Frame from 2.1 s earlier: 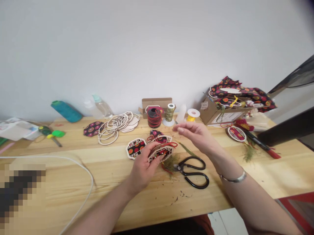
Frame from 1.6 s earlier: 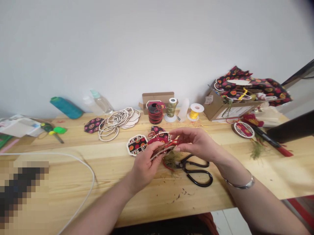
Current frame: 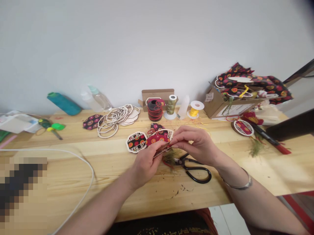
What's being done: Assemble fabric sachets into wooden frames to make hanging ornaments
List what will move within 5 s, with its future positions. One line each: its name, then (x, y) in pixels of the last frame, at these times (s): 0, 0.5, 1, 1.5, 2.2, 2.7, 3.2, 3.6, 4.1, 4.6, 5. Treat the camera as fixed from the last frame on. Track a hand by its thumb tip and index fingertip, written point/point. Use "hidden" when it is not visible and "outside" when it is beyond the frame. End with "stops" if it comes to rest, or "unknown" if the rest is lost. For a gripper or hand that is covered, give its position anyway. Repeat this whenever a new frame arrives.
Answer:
left hand: (161, 153)/(166, 142) (162, 153)/(168, 144) (162, 154)/(168, 144) (162, 154)/(169, 144) (162, 154)/(168, 143) (163, 149)/(160, 136) (163, 150)/(161, 137) (167, 155)/(167, 141) (166, 155)/(167, 143) (166, 156)/(170, 144) (167, 157)/(171, 145)
right hand: (173, 144)/(170, 146) (173, 145)/(170, 149) (173, 147)/(169, 150) (172, 148)/(169, 151) (171, 146)/(168, 145) (170, 148)/(165, 132) (173, 139)/(173, 137) (170, 142)/(169, 140) (172, 140)/(172, 143) stops

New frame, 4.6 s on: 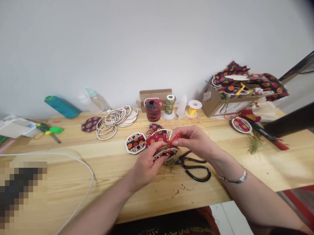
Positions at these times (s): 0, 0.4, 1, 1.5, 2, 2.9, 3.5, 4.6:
octagonal wooden ornament with black sachet, red loop and green tassel: (165, 153) (166, 153) (166, 154) (167, 156) (169, 159) (169, 159) (169, 159) (167, 155)
left hand: (165, 156)/(168, 144) (166, 157)/(169, 145) (166, 157)/(170, 144) (167, 158)/(169, 145) (169, 162)/(171, 147) (167, 161)/(173, 150) (168, 161)/(173, 149) (167, 158)/(169, 146)
right hand: (171, 143)/(173, 143) (170, 144)/(172, 144) (170, 143)/(170, 144) (172, 148)/(172, 148) (174, 151)/(173, 151) (176, 153)/(174, 154) (174, 148)/(176, 154) (174, 135)/(176, 139)

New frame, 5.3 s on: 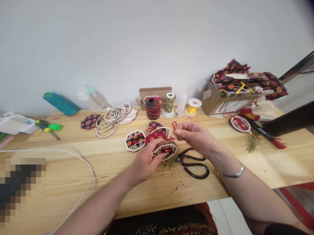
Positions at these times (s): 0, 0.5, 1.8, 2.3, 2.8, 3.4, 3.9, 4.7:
left hand: (165, 153)/(167, 141) (165, 153)/(165, 139) (164, 154)/(162, 138) stops
right hand: (174, 131)/(178, 137) (172, 138)/(172, 136) (166, 139)/(169, 138) (167, 142)/(168, 140) (165, 145)/(166, 141) (163, 141)/(166, 144) (163, 141)/(166, 144) (163, 142)/(169, 143)

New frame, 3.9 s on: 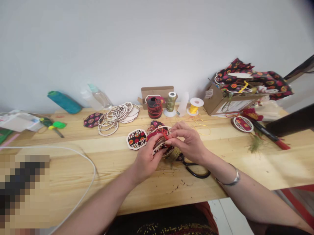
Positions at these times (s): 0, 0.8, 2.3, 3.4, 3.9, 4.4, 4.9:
octagonal wooden ornament with black sachet, red loop and green tassel: (162, 147) (162, 146) (161, 145) (162, 145) (163, 145) (168, 137) (168, 140)
left hand: (164, 148)/(163, 135) (164, 148)/(163, 135) (164, 145)/(160, 130) (165, 146)/(161, 131) (159, 140)/(162, 131) (163, 139)/(163, 133) (165, 141)/(163, 139)
right hand: (165, 140)/(168, 143) (165, 140)/(171, 142) (165, 138)/(166, 135) (165, 137)/(168, 139) (165, 136)/(168, 139) (172, 129)/(172, 132) (171, 131)/(173, 134)

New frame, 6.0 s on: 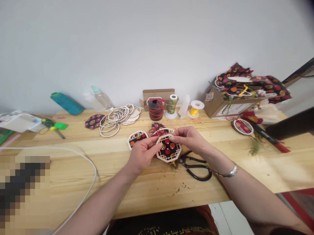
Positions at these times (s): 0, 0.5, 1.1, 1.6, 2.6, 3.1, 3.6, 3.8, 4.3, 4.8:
octagonal wooden ornament with black sachet, red loop and green tassel: (168, 148) (164, 142) (163, 141) (162, 140) (205, 139) (221, 139) (227, 131) stops
left hand: (166, 143)/(166, 136) (160, 138)/(160, 132) (159, 137)/(160, 132) (159, 137)/(158, 129) (154, 136)/(155, 130) (157, 136)/(156, 130) stops
right hand: (168, 138)/(172, 140) (173, 129)/(174, 142) (169, 136)/(171, 140) (169, 134)/(171, 138) unknown

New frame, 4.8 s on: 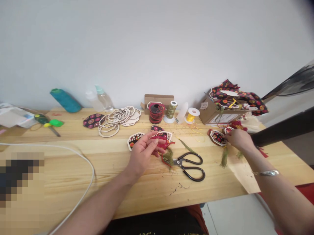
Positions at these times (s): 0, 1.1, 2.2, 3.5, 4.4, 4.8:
black-handled scissors: (187, 164) (187, 164) (187, 165) (208, 161) stops
octagonal wooden lattice frame with black patterned fabric: (135, 140) (135, 140) (142, 141) (142, 138) (132, 139) (125, 141)
left hand: (161, 139)/(158, 132) (162, 139)/(158, 133) (138, 128)/(143, 135) (142, 142)/(143, 124) (139, 142)/(133, 124) (152, 138)/(151, 133)
right hand: (222, 135)/(228, 141) (214, 137)/(215, 135) (196, 166)/(187, 160) (190, 131)/(195, 140) (207, 116)/(201, 122) (182, 134)/(179, 135)

